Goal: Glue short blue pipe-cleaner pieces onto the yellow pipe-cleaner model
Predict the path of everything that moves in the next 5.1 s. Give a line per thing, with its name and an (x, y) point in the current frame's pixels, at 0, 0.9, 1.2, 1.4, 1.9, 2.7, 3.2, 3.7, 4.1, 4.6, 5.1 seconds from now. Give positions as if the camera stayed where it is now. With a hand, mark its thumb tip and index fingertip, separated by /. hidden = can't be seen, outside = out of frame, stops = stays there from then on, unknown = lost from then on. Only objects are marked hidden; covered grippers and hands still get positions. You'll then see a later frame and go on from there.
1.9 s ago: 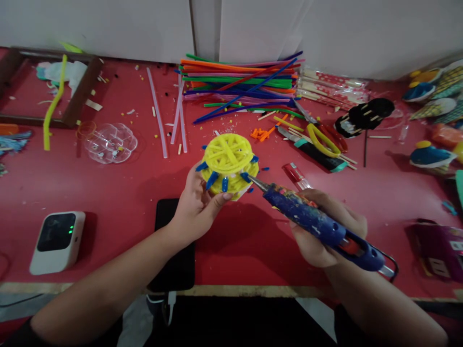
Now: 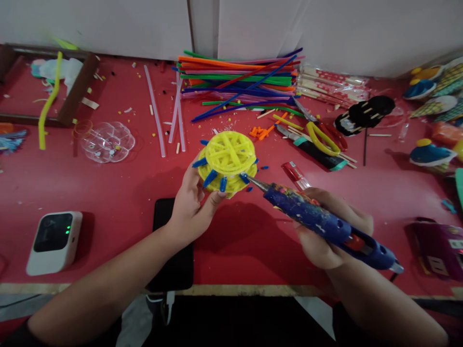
yellow pipe-cleaner tower model: (227, 164) (225, 161) (225, 161) (226, 163) (227, 163) (223, 160) (207, 156) (189, 152) (174, 148) stops
blue hot glue gun: (322, 223) (322, 223) (323, 224) (325, 223) (324, 224) (321, 224) (273, 210) (249, 236) stops
short blue pipe-cleaner piece: hidden hidden hidden hidden hidden hidden (231, 175) (231, 175) (232, 172) (234, 168) (236, 165)
right hand: (301, 219)/(296, 218) (303, 221)/(301, 221) (302, 221)/(296, 218) (302, 220)/(293, 215) (303, 221)/(298, 219) (302, 219)/(293, 216) (275, 220)/(265, 202) (265, 209)/(249, 207) (225, 182)/(218, 181) (230, 178)/(224, 180) (239, 171)/(232, 165)

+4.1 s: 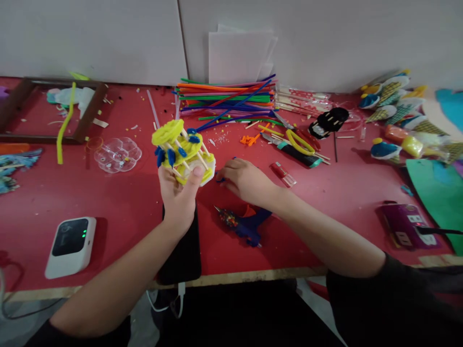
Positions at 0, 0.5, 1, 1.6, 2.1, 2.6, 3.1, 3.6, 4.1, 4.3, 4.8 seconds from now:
yellow pipe-cleaner tower model: (183, 153) (180, 153) (180, 152) (182, 152) (208, 167) (216, 170) (221, 175) stops
short blue pipe-cleaner piece: (229, 173) (231, 170) (232, 167) (241, 166) (267, 158) (258, 178) (257, 178) (258, 181) (253, 183) (250, 184) (249, 186)
left hand: (200, 168)/(186, 161) (198, 169)/(183, 158) (198, 169)/(182, 158) (200, 170)/(185, 157) (232, 195)/(202, 166) (233, 198)/(204, 169) (240, 204)/(208, 167) (241, 206)/(207, 168) stops
right hand: (223, 183)/(217, 182) (228, 179)/(223, 181) (235, 173)/(229, 168) (244, 170)/(232, 171) (268, 168)/(269, 161) (259, 182)/(261, 177) (261, 185)/(261, 181) (262, 189)/(263, 191) (253, 192)/(258, 195) (251, 191)/(257, 196) (249, 191)/(254, 199)

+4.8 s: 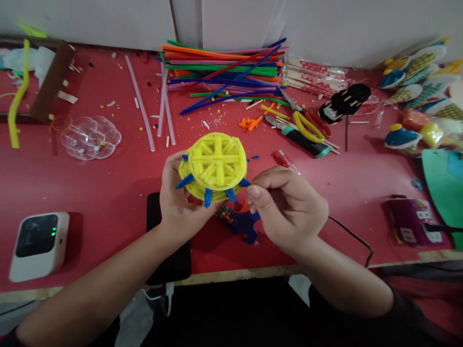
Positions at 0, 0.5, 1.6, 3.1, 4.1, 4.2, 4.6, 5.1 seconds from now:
yellow pipe-cleaner tower model: (214, 168) (214, 167) (177, 150) (195, 152) (214, 157) (216, 159) (216, 161) (220, 165)
short blue pipe-cleaner piece: (245, 183) (243, 183) (183, 158) (195, 171) (226, 183) (228, 186) (223, 188) (227, 193)
short blue pipe-cleaner piece: hidden hidden (227, 171) (246, 160) (265, 159) (265, 158) (261, 174) (250, 174)
left hand: (236, 205)/(195, 160) (233, 203)/(198, 165) (209, 173)/(183, 144) (209, 181)/(191, 150) (223, 194)/(190, 148) (223, 194)/(190, 148) (223, 195)/(197, 149) (225, 197)/(200, 152)
right hand: (245, 189)/(250, 199) (244, 190)/(248, 199) (237, 168)/(233, 169) (261, 162)/(257, 162) (269, 170)/(281, 160) (268, 171)/(279, 160) (263, 182)/(271, 177) (254, 185)/(259, 180)

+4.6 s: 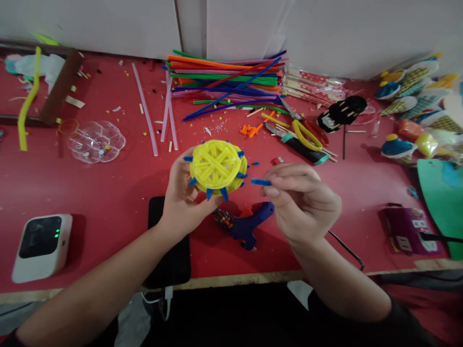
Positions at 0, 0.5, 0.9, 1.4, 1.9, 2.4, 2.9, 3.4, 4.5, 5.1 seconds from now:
yellow pipe-cleaner tower model: (218, 168) (222, 171) (223, 171) (223, 172) (224, 172) (225, 172) (224, 172) (224, 172) (215, 162) (190, 140)
short blue pipe-cleaner piece: (224, 194) (228, 199) (229, 198) (230, 199) (231, 199) (232, 201) (230, 202) (230, 201) (221, 190) (188, 151)
short blue pipe-cleaner piece: (261, 182) (251, 182) (249, 181) (249, 182) (249, 181) (251, 183) (252, 182) (251, 184) (243, 172) (207, 138)
left hand: (224, 200)/(200, 157) (225, 203)/(204, 160) (224, 202)/(206, 160) (227, 205)/(204, 159) (227, 205)/(204, 161) (228, 207)/(204, 158) (228, 206)/(205, 162) (226, 205)/(208, 164) (222, 198)/(194, 154) (204, 168)/(182, 140)
right hand: (263, 190)/(271, 186) (255, 192)/(260, 188) (255, 190)/(252, 189) (259, 188)/(249, 190) (260, 186)/(250, 191) (261, 189)/(253, 192) (263, 189)/(255, 189) (260, 190)/(253, 191) (266, 186)/(274, 158) (256, 170)/(252, 170)

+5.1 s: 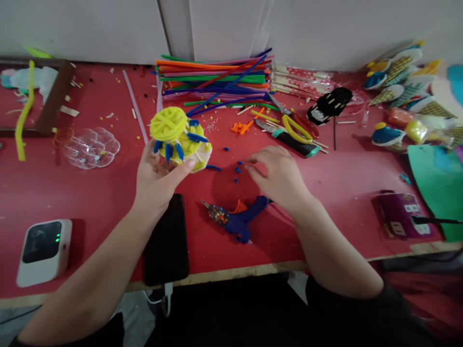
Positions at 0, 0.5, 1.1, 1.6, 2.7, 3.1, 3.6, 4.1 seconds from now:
yellow pipe-cleaner tower model: (180, 141) (187, 159) (183, 170) (199, 164) (205, 167) (203, 164) (198, 162) (127, 140)
blue hot glue gun: (236, 220) (235, 223) (261, 211) (309, 190) (284, 200) (284, 201) (284, 201) (240, 207)
short blue pipe-cleaner piece: (179, 151) hidden hidden (175, 168) (183, 177) (179, 175) (175, 175) hidden
short blue pipe-cleaner piece: (197, 138) (174, 163) (172, 191) (193, 183) (204, 192) (202, 191) (199, 188) (116, 158)
left hand: (196, 167)/(173, 141) (177, 169)/(191, 166) (211, 200)/(207, 179) (221, 194)/(190, 152) (219, 199)/(185, 153) (217, 194)/(184, 154) (219, 189)/(184, 152) (169, 154)/(142, 139)
right hand: (248, 166)/(245, 166) (253, 219)/(234, 206) unknown

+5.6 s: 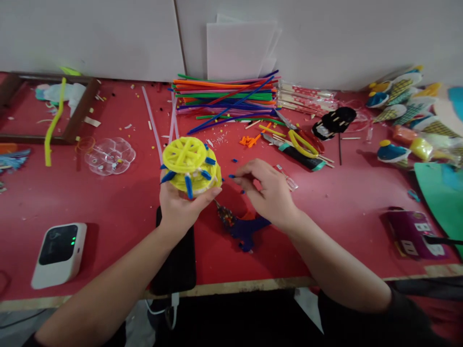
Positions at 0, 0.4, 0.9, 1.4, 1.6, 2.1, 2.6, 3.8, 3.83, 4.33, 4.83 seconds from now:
yellow pipe-cleaner tower model: (191, 168) (208, 176) (212, 176) (213, 176) (213, 177) (213, 175) (213, 175) (215, 176) (215, 175) (220, 172) (220, 173)
short blue pipe-cleaner piece: (168, 177) (189, 188) (193, 187) (194, 187) (194, 187) (193, 187) (193, 188) (196, 186) (197, 185) (208, 178) (207, 178)
short blue pipe-cleaner piece: (189, 187) (211, 199) (214, 200) (215, 200) (216, 200) (215, 199) (215, 199) (218, 199) (218, 197) (229, 192) (228, 192)
short blue pipe-cleaner piece: (233, 176) (236, 188) (231, 189) (230, 190) (231, 190) (229, 190) (229, 191) (229, 191) (229, 189) (232, 187) (232, 186)
left hand: (222, 190)/(196, 171) (229, 204)/(195, 167) (232, 206)/(199, 168) (232, 206)/(199, 170) (230, 207)/(198, 169) (231, 205)/(199, 168) (231, 207)/(198, 168) (235, 208)/(201, 169) (235, 208)/(201, 168) (238, 205)/(205, 166) (236, 202)/(205, 167)
right hand: (238, 178)/(233, 183) (241, 197)/(236, 195) (240, 198)/(234, 198) (243, 198)/(233, 200) (243, 197)/(232, 199) (246, 197)/(232, 201) (244, 198)/(228, 203) (240, 199)/(229, 197) (241, 198)/(229, 197) (244, 199)/(241, 189) (245, 194)/(237, 190)

